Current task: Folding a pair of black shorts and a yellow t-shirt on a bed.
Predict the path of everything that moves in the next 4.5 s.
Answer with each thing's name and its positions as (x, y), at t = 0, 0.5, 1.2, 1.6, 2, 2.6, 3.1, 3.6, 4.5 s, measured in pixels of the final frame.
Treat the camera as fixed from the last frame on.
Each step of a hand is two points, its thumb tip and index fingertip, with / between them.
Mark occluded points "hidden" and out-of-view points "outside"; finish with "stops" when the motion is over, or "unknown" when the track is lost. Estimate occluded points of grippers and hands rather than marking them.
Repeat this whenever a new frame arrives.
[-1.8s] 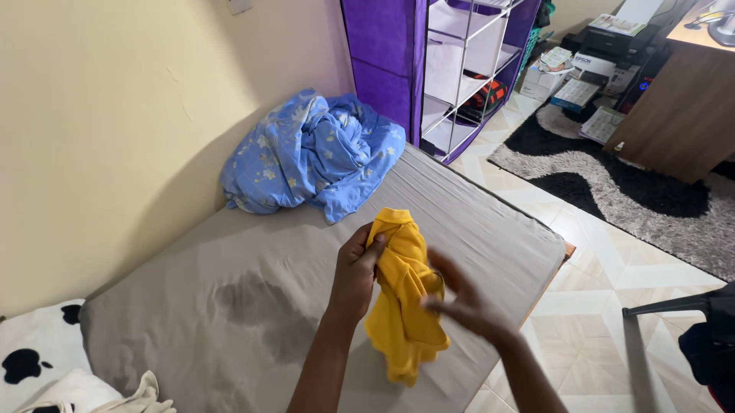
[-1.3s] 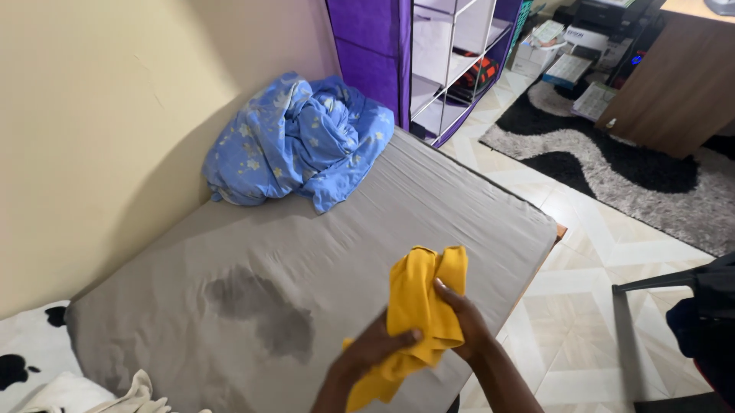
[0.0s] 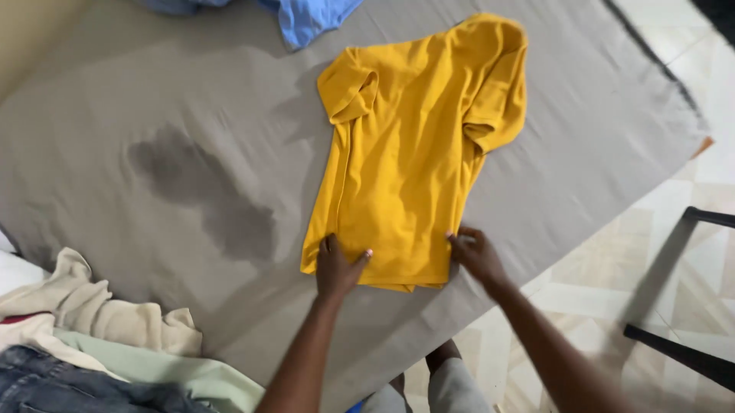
yellow t-shirt: (411, 161) (406, 154) (395, 230) (361, 209) (377, 235) (385, 243) (385, 240) (394, 203) (407, 148)
left hand: (368, 253)/(330, 232) (313, 244)/(320, 244) (325, 335)/(316, 332) (410, 222)/(395, 199) (388, 307)/(404, 288) (389, 168)/(384, 129) (318, 182)/(318, 174) unknown
right hand: (450, 235)/(460, 235) (464, 249)/(460, 249) (466, 310)/(471, 297) (382, 324)/(372, 306) (472, 233)/(446, 231) (464, 215)/(457, 207) (511, 184)/(508, 175) unknown

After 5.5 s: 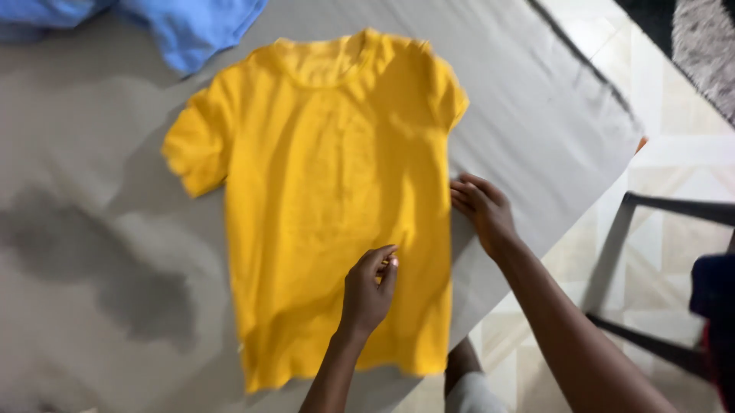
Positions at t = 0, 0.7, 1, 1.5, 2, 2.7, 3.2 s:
yellow t-shirt: (335, 212) (368, 146) (359, 148) (367, 130) (368, 138) (355, 128) (350, 143)
left hand: (396, 263)/(394, 252) (443, 105)/(435, 111) (456, 119)/(440, 110) (463, 42)/(466, 38) (433, 60)/(421, 50) (454, 116)/(446, 101) (466, 163)/(478, 140)
right hand: (473, 188)/(463, 181) (484, 139)/(484, 135) (457, 144)/(451, 122) (476, 101)/(463, 96) (473, 81)/(475, 82) (472, 139)/(468, 141) (492, 83)/(503, 82)

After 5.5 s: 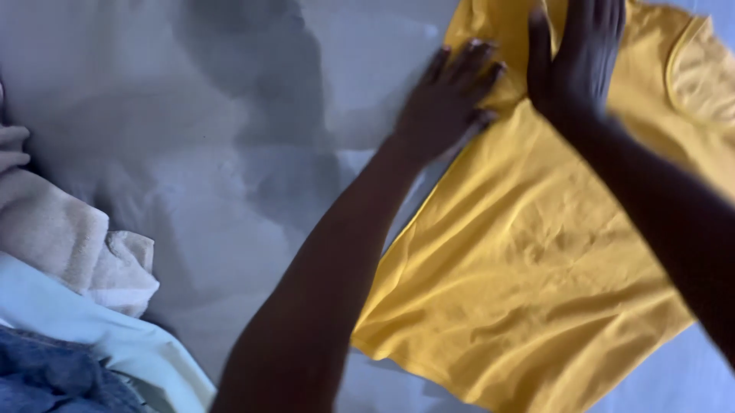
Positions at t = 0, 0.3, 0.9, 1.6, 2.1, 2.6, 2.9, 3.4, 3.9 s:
yellow t-shirt: (557, 229) (605, 224) (574, 256) (578, 259) (567, 277) (567, 277) (568, 251) (576, 281) (553, 290)
left hand: (497, 111)/(502, 55) (472, 139)/(471, 94) (391, 317)/(371, 319) (367, 331)/(350, 330) (449, 393)/(455, 366) (527, 230)/(540, 200) (591, 68)/outside (647, 222)/(610, 186) (645, 206)/(624, 171)
right hand: (547, 49)/(572, 6) (558, 252)/(601, 221) outside outside outside (727, 345)/outside outside (729, 292)/(724, 265) (690, 241)/(714, 227)

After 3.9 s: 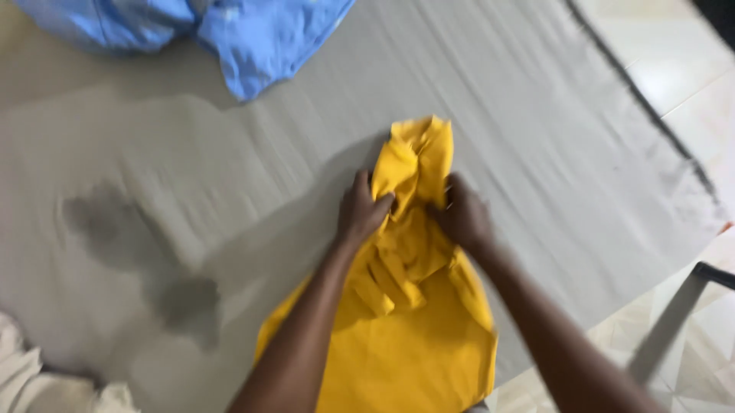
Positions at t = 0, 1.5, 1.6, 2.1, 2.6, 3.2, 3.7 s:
yellow t-shirt: (402, 287) outside outside outside outside outside outside
left hand: (395, 198)/(372, 182) outside outside outside outside outside outside

